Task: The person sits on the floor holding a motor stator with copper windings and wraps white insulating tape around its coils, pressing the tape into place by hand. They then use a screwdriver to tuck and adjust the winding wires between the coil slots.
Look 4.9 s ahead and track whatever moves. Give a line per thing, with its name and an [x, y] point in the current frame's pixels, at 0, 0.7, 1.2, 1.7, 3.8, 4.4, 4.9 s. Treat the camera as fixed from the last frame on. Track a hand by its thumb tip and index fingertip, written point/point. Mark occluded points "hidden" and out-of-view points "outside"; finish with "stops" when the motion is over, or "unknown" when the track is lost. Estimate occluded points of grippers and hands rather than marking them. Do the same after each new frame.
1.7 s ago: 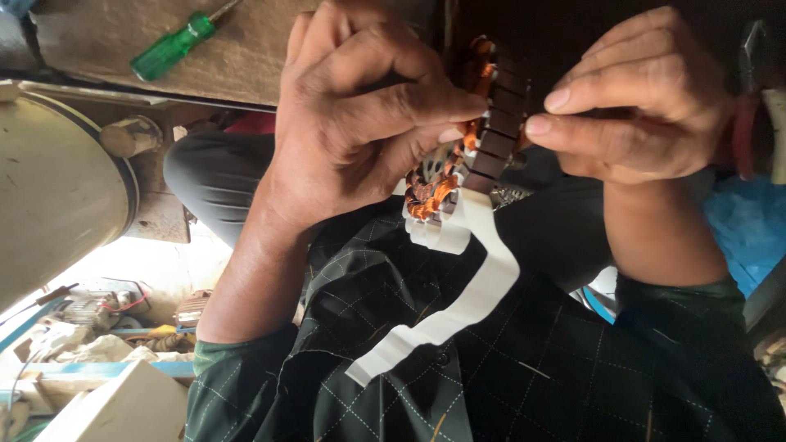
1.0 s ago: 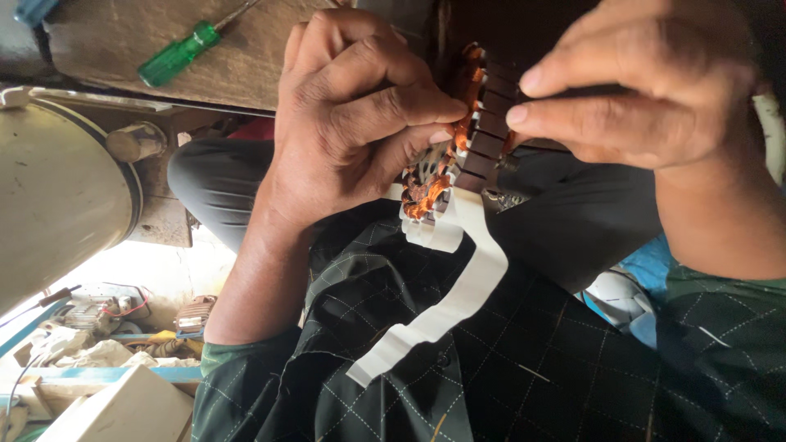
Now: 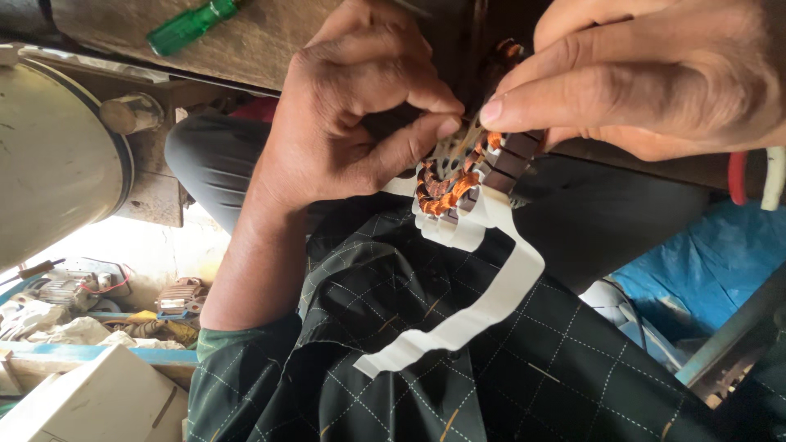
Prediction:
motor stator with copper windings: [479, 153] [480, 139] [484, 143] [484, 138] [461, 123] [496, 127] [526, 121]
thin copper wire: hidden [453, 108] hidden hidden hidden [562, 68] [611, 67]
left hand: [454, 132]/[448, 109] [429, 106]/[410, 103] unknown
right hand: [536, 155]/[495, 124] [533, 130]/[499, 123] [538, 139]/[503, 101] [551, 142]/[526, 116] [530, 28]/[538, 20] [587, 49]/[588, 45] [652, 16]/[644, 35]

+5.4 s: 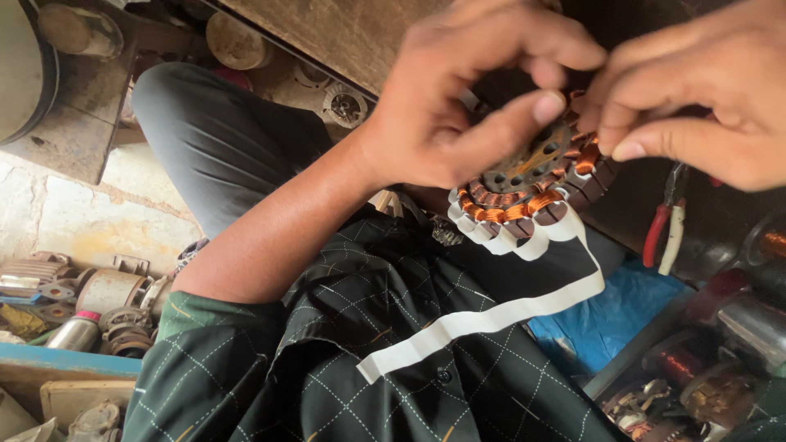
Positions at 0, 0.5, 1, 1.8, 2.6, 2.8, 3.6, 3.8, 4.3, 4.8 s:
motor stator with copper windings: [534, 169] [541, 188] [548, 186] [530, 186] [537, 196] [535, 198] [534, 202] [538, 195] [544, 178] [542, 191]
thin copper wire: [612, 150] [615, 152] [620, 155] hidden hidden hidden [598, 161] [607, 161] [624, 151] [629, 152]
left hand: [542, 101]/[577, 59] [536, 158]/[549, 139] [532, 152]/[539, 142] [585, 79]/[601, 70] [583, 151]/[572, 113] [574, 143]/[585, 123] [573, 165]/[566, 150] [557, 152]/[557, 142] [562, 127]/[558, 126] [570, 129]/[564, 127]
right hand: [633, 145]/[621, 143] [619, 171]/[623, 160] [629, 168]/[654, 103] [617, 129]/[632, 76] [598, 121]/[617, 113] [608, 123]/[628, 116] [613, 151]/[613, 137] [628, 148]/[622, 145] [645, 135]/[636, 131] [647, 166]/[648, 146]

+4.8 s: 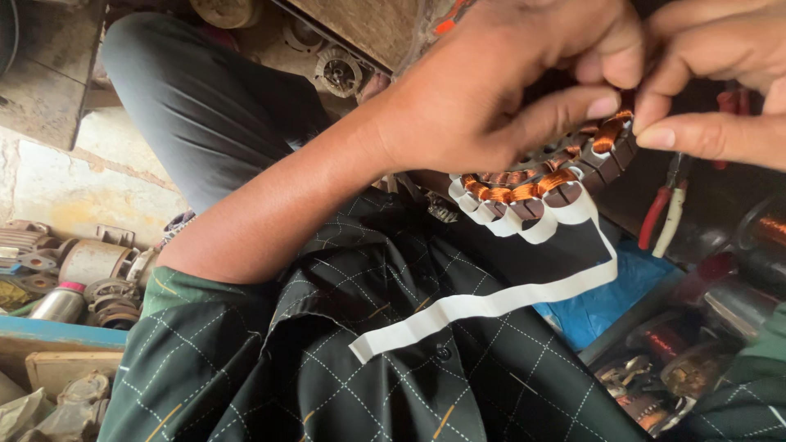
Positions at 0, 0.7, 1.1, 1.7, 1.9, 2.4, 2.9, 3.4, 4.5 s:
motor stator with copper windings: [547, 166] [557, 168] [561, 167] [561, 167] [562, 167] [568, 169] [569, 172] [568, 174] [570, 179]
thin copper wire: [638, 128] [641, 130] [645, 123] [656, 123] [658, 128] [673, 137] [677, 141] [670, 149] hidden
left hand: [584, 99]/[580, 96] [541, 119]/[549, 111] [555, 117]/[550, 111] [555, 117]/[551, 112] [552, 115]/[548, 115] [548, 121]/[560, 117] [547, 121]/[566, 116] [547, 123]/[564, 121] [597, 125]/[587, 119]
right hand: [652, 143]/[655, 122] [660, 135]/[669, 118] [667, 124]/[671, 107] [689, 106]/[679, 108] [691, 113]/[685, 115] [706, 132]/[702, 122] [708, 137]/[707, 121] [699, 153]/[694, 134] [676, 147]/[682, 136]

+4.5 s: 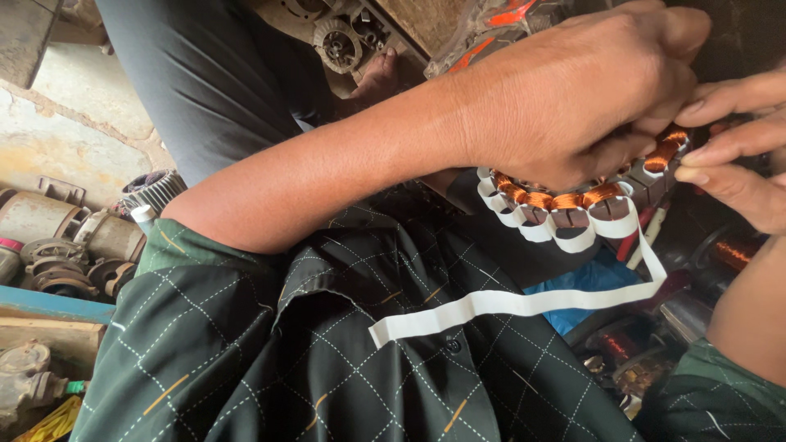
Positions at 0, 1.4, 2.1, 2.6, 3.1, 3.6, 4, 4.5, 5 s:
motor stator with copper windings: [589, 187] [573, 183] [576, 176] [573, 159] [580, 175] [557, 158] [557, 166] [567, 161] [545, 149]
white insulating strip: [547, 301] [547, 301] [547, 301] [547, 301] [547, 301] [547, 301] [547, 301] [547, 301] [477, 251]
left hand: [642, 138]/[637, 131] [632, 112]/[632, 114] [644, 97]/[637, 97] [551, 201]/[588, 107] [501, 237]/[557, 118] [475, 222]/[529, 88] [482, 220]/[526, 83] [473, 208]/[519, 125] [498, 174]/[508, 162]
right hand: [685, 169]/[692, 159] [678, 164]/[719, 131] [650, 110]/[653, 85] [594, 73]/[595, 73] [648, 167]/[657, 169] [537, 162]/[567, 163] [557, 169]/[585, 181] [549, 382]/[570, 395] [523, 185]/[545, 199]

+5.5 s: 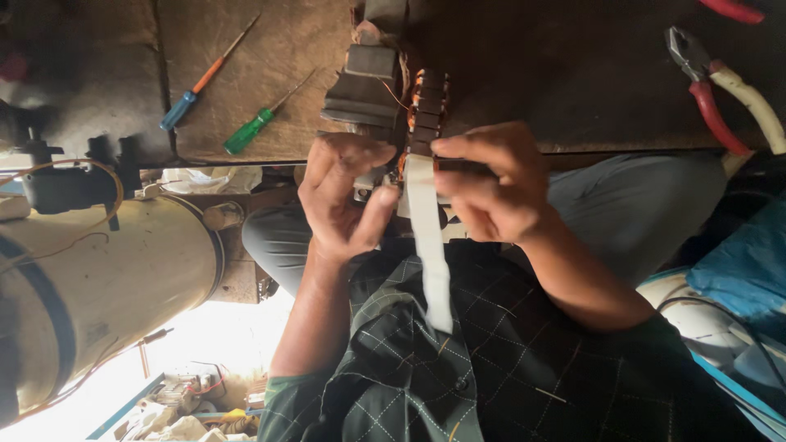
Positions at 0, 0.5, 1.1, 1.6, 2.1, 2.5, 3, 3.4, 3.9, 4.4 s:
motor stator with copper windings: [425, 120] [442, 123] [427, 118] [433, 127] [428, 128] [429, 128] [421, 129] [420, 128] [429, 127] [449, 121]
green-handled screwdriver: [252, 128] [252, 128] [252, 128] [252, 128] [252, 128] [252, 128] [252, 128] [260, 122] [270, 115] [286, 194]
left hand: [397, 185]/[388, 149] [367, 139]/[325, 109] [382, 121]/[336, 86] [383, 125]/[335, 90] [378, 126]/[333, 90] [378, 124]/[332, 87] [372, 125]/[330, 93] [372, 126]/[328, 94] [296, 129]/[250, 96] [278, 209]/[276, 192]
right hand: [442, 185]/[444, 176] [446, 204]/[473, 57] [433, 223]/[455, 62] [429, 216]/[460, 64] [435, 219]/[459, 66] [434, 211]/[457, 65] [428, 214]/[448, 73] [431, 215]/[447, 70] [432, 200]/[448, 63] [456, 195]/[460, 61]

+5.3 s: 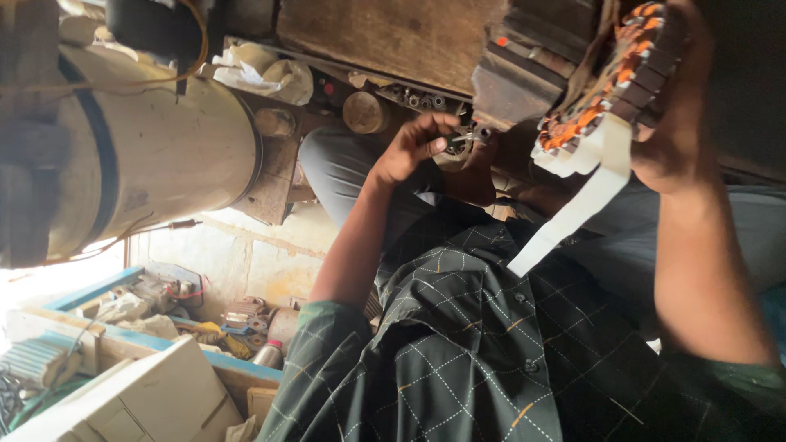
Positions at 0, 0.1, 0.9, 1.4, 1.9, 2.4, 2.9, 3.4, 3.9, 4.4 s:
motor stator with copper windings: [614, 86] [617, 83] [563, 120] [563, 120] [563, 120] [563, 120] [563, 120] [563, 120] [563, 120] [629, 68]
white insulating strip: [583, 203] [583, 203] [583, 203] [583, 203] [583, 203] [583, 203] [583, 203] [600, 216] [761, 50] outside
green-handled screwdriver: [445, 140] [450, 142] [460, 124] [460, 110] [451, 134] [446, 133] [362, 155] outside outside outside
left hand: [448, 143]/[457, 121] [449, 141]/[455, 114] [447, 91]/[463, 104] [441, 85]/[452, 85] [438, 119]/[439, 123] [433, 117]/[436, 121] [342, 140]/[352, 141] outside outside [623, 140]/[623, 92]
right hand: [608, 149]/[675, 20] [618, 145]/[684, 17] [496, 47]/[527, 12] [523, 29]/[536, 22] [481, 82]/[507, 65] [474, 72]/[507, 60] [599, 92]/[606, 64] [632, 116]/[632, 112] [630, 116]/[655, 102] [648, 108]/[650, 107]

